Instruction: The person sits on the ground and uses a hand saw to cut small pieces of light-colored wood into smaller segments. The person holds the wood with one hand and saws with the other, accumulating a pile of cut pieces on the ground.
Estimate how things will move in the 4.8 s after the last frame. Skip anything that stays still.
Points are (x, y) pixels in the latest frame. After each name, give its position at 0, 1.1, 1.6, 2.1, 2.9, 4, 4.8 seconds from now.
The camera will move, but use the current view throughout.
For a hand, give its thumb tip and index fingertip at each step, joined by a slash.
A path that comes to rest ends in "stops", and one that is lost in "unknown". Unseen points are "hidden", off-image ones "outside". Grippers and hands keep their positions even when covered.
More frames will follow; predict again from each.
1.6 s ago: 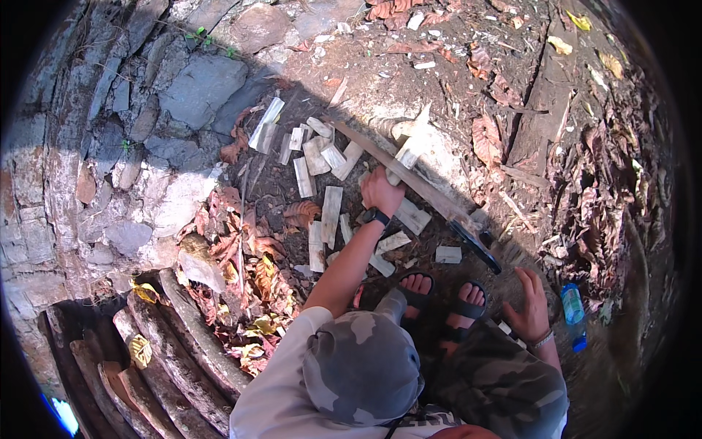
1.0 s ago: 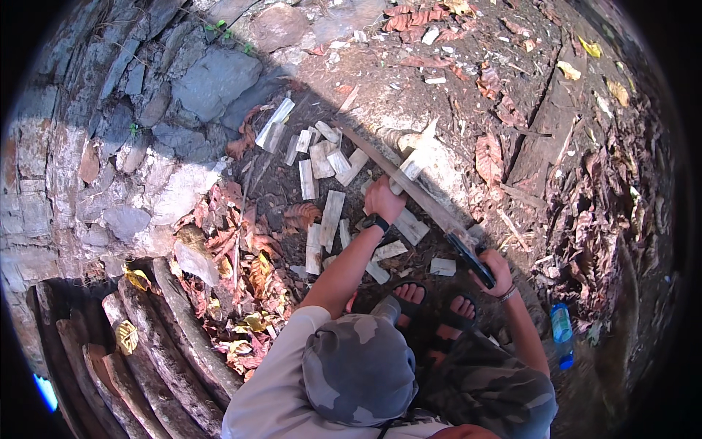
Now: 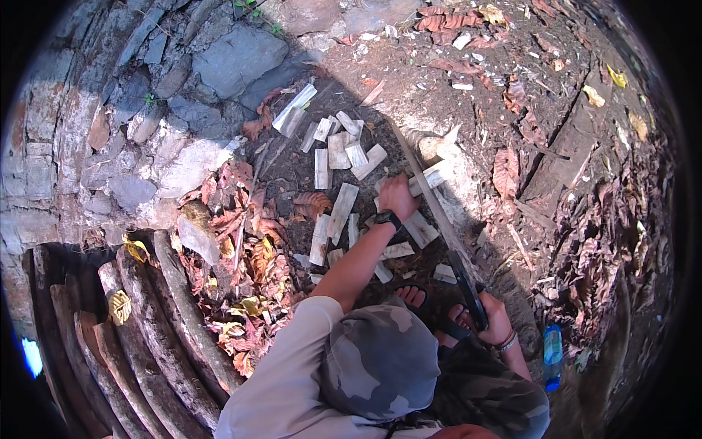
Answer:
hand saw with black handle: (441, 219) (469, 247) (456, 234) (442, 222) (455, 232) (450, 227) (435, 215)
pale wood piece: (417, 184) (413, 177) (409, 178) (411, 182) (409, 177) (406, 176) (413, 185)
right hand: (465, 316)/(476, 308) (501, 343)/(515, 344) (490, 325)/(503, 324) (474, 311)/(483, 305) (489, 327)/(503, 328) (485, 324)/(497, 321) (454, 309)/(468, 304)

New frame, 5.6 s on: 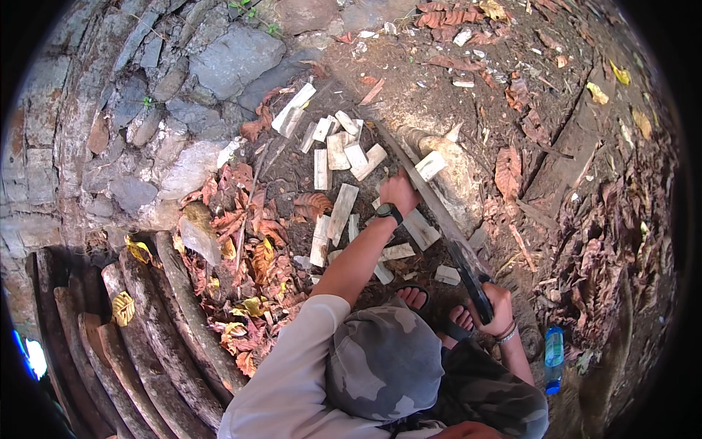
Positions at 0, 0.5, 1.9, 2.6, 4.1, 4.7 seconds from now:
hand saw with black handle: (439, 214) (453, 239) (432, 207) (468, 257) (439, 222) (434, 216)
right hand: (472, 304)/(484, 306) (484, 328)/(494, 328) (471, 301)/(484, 299) (497, 349)/(511, 346) (470, 316)/(483, 313) (457, 300)/(469, 300)

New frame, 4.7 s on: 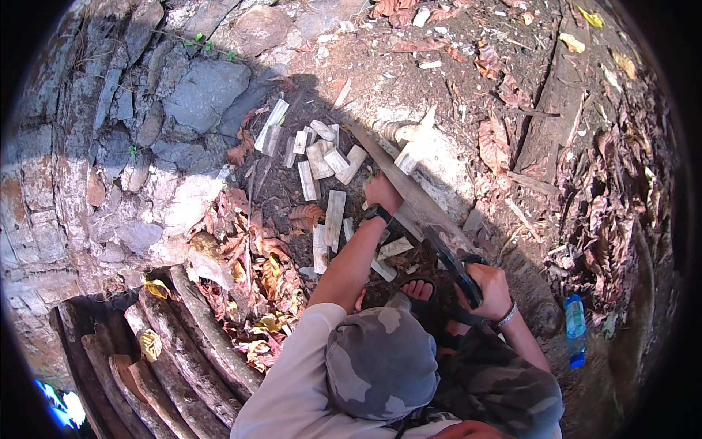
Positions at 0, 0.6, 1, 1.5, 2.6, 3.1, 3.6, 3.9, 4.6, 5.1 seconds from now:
hand saw with black handle: (422, 206) (461, 235) (465, 236) (456, 234) (456, 237) (440, 221) (465, 233) (509, 219) (504, 220) (494, 243)
pale wood piece: (394, 175) (391, 173) (390, 170) (391, 172) (397, 176) (382, 165) (364, 180) (370, 202) (357, 267) hidden
left hand: (400, 184)/(390, 178) (398, 181)/(383, 175) (397, 180)/(383, 172) (397, 182)/(383, 175) (404, 183)/(388, 172) (392, 172)/(375, 168) (379, 183)/(361, 176) (372, 186)/(364, 179) (367, 274)/(356, 254) (376, 220)/(354, 186)
right hand: (460, 288)/(472, 285) (515, 324)/(530, 318) (510, 327)/(526, 320) (503, 329)/(517, 325) (501, 329)/(512, 325) (475, 310)/(488, 310) (500, 321)/(507, 317) (514, 305)/(519, 309) (486, 307)/(498, 297) (533, 256)/(531, 225)

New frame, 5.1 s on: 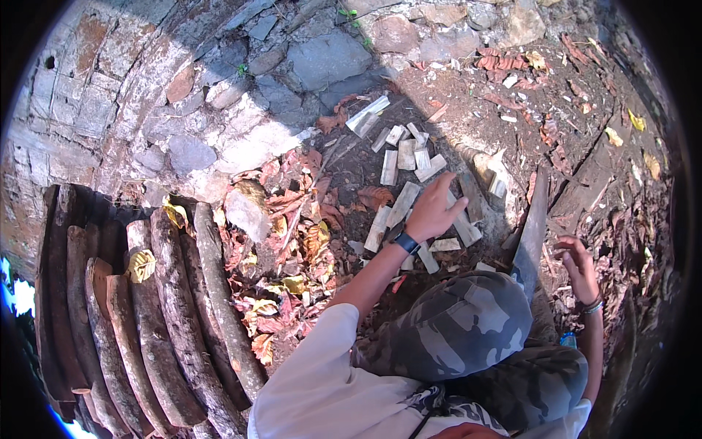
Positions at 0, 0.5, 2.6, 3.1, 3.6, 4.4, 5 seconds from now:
left hand: (465, 200)/(453, 173) (537, 87)/(530, 92) (497, 137)/(482, 138) (495, 139)/(480, 133) (496, 137)/(479, 133) (492, 135)/(475, 129) (490, 136)/(473, 129)

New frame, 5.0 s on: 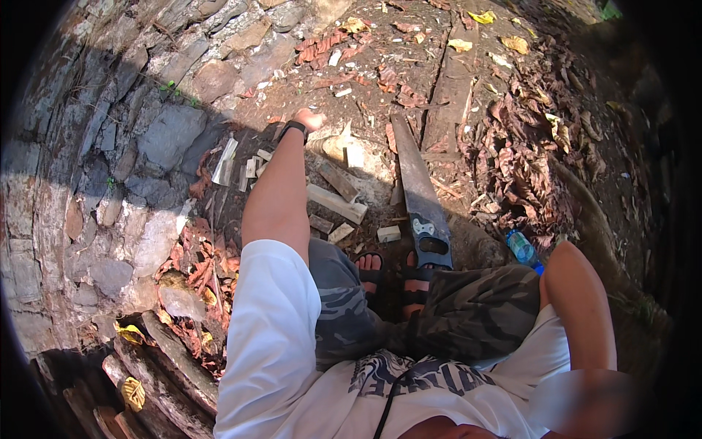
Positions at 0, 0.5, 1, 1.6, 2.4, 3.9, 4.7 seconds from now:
left hand: (325, 119)/(310, 123) (322, 118)/(307, 125) (321, 116)/(307, 123) (320, 114)/(313, 116) (314, 119)/(303, 123) (311, 120)/(300, 119) (300, 127)/(290, 129)
right hand: (553, 411)/(584, 430) (551, 405)/(590, 430) (545, 392)/(596, 419) unknown

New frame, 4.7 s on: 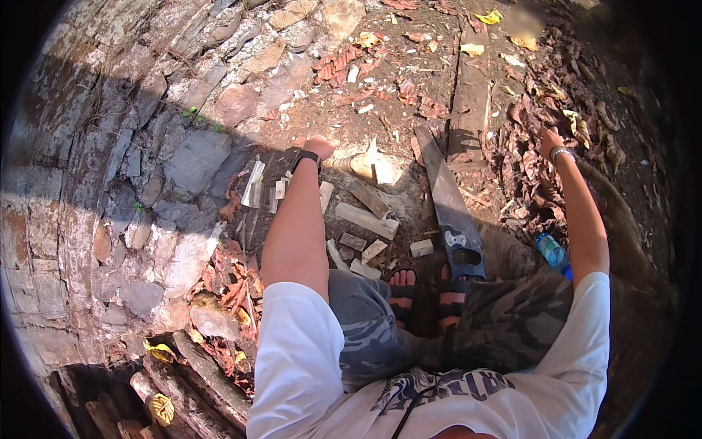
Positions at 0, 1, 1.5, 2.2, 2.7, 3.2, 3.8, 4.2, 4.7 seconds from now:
long pale wood plank: (366, 221) (366, 221) (366, 229) (367, 221) (373, 170) (368, 177) (354, 181) (350, 182) (358, 179)
brownish wood plank: (367, 199) (367, 199) (367, 199) (367, 199) (367, 199) (385, 196) (362, 200) (364, 209) (364, 209)
left hand: (344, 145)/(333, 148) (356, 206)/(351, 189) (394, 234)/(397, 224) (391, 230)/(387, 214) (384, 187)/(364, 169) (397, 201)/(363, 193) (366, 209)/(342, 200) (359, 206)/(345, 199) (365, 207)/(353, 197)
right hand: (548, 149)/(545, 136) (550, 174)/(552, 158) (572, 180)/(572, 171) (565, 177)/(565, 169) (563, 176)/(564, 166) (565, 177)/(566, 168) (566, 177)/(565, 168) stops

